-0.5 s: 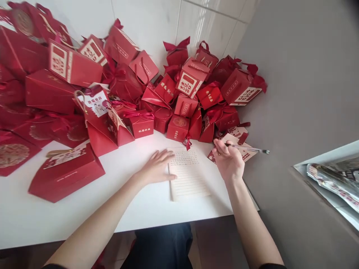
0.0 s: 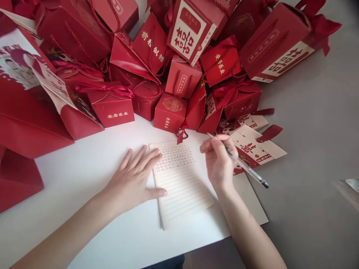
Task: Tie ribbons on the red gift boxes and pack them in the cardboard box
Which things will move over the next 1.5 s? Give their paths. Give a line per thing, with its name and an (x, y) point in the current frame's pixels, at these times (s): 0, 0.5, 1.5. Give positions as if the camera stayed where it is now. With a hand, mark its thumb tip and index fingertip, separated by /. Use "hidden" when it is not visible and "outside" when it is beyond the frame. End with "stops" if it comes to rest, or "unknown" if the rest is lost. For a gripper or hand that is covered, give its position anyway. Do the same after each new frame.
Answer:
black and clear pen: (238, 160) (186, 161) (197, 156)
right hand: (210, 140)/(213, 144) (164, 162)/(173, 172) (181, 144)/(185, 150)

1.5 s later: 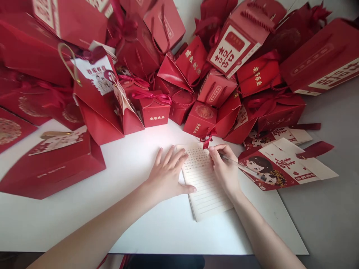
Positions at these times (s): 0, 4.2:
black and clear pen: (231, 161) (190, 189)
left hand: (195, 189)/(188, 155) (184, 165)/(185, 157)

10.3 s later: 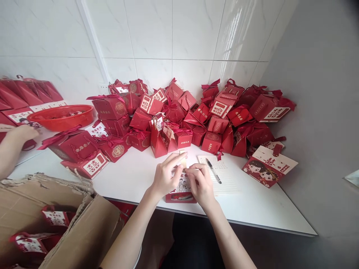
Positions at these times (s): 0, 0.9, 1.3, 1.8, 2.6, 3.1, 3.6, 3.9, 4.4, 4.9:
red gift box with window, white wedding card and gold loop: (182, 186) (182, 187) (181, 187) (182, 188) (183, 188) (183, 189) (183, 189) (184, 187) (194, 181) (202, 197)
left hand: (181, 165)/(188, 153) (181, 171)/(188, 152) (181, 170)/(189, 152) (181, 170)/(186, 156) (181, 173)/(184, 152) (181, 170)/(186, 170) (181, 173)/(181, 164) (177, 199)/(167, 167) (182, 209)/(164, 172) (186, 225)/(164, 188)
right hand: (190, 172)/(184, 171) (190, 172)/(186, 170) (189, 171)/(184, 169) (189, 169)/(186, 171) (188, 170)/(187, 175) (188, 172)/(185, 172) (189, 172)/(187, 170) (198, 181)/(196, 169) (209, 179)/(206, 171) (202, 182)/(194, 169)

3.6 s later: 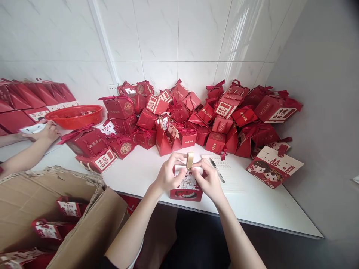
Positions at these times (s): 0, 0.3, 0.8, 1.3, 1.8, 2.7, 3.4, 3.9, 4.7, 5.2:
red gift box with window, white wedding card and gold loop: (187, 185) (187, 183) (197, 178) (205, 192) (189, 178) (192, 180) (186, 186) (190, 182) (188, 184) (184, 183)
left hand: (185, 170)/(185, 161) (180, 194)/(171, 164) (186, 202)/(169, 167) (189, 217)/(170, 180) (162, 168)/(166, 164) (160, 172)/(166, 163) (164, 177)/(166, 174) (162, 175)/(167, 168) (152, 182)/(165, 168) (158, 199)/(155, 167)
right hand: (192, 169)/(191, 167) (201, 178)/(199, 167) (212, 176)/(209, 169) (205, 179)/(198, 167) (209, 181)/(201, 183) (214, 183)/(206, 182) (211, 184)/(202, 180) (215, 186)/(207, 183) (209, 196)/(207, 190) (220, 196)/(220, 175)

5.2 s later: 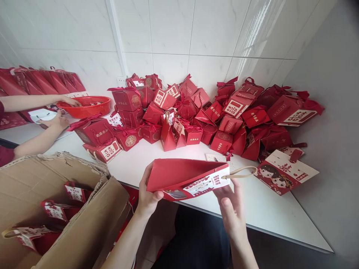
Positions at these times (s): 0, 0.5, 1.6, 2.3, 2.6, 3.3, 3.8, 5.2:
red gift box with window, white wedding card and gold loop: (188, 179) (188, 181) (192, 180) (192, 180) (191, 180) (193, 181) (193, 179) (218, 191)
left hand: (161, 192)/(160, 161) (174, 198)/(163, 163) (192, 166)/(201, 159) (192, 164)/(199, 159) (192, 164)/(199, 160) (192, 165)/(199, 161) (192, 165)/(200, 158) (193, 206)/(184, 167)
right hand: (225, 196)/(226, 175) (224, 174)/(220, 174) (200, 166)/(198, 166) (200, 165)/(198, 167) (199, 165)/(198, 167) (199, 166)/(196, 166) (199, 164)/(194, 166) (244, 175)/(235, 172)

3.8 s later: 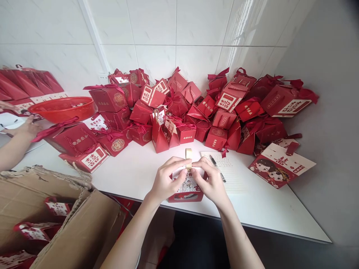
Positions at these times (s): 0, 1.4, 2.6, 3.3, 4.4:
red gift box with window, white wedding card and gold loop: (187, 186) (216, 200) (188, 226) (192, 252) outside
left hand: (185, 170)/(193, 161) (187, 222)/(174, 177) outside/(157, 206) outside/(169, 214) unknown
right hand: (192, 169)/(187, 170) (242, 178)/(233, 174) (241, 203)/(232, 161) (267, 176)/(264, 213) outside/(32, 268)

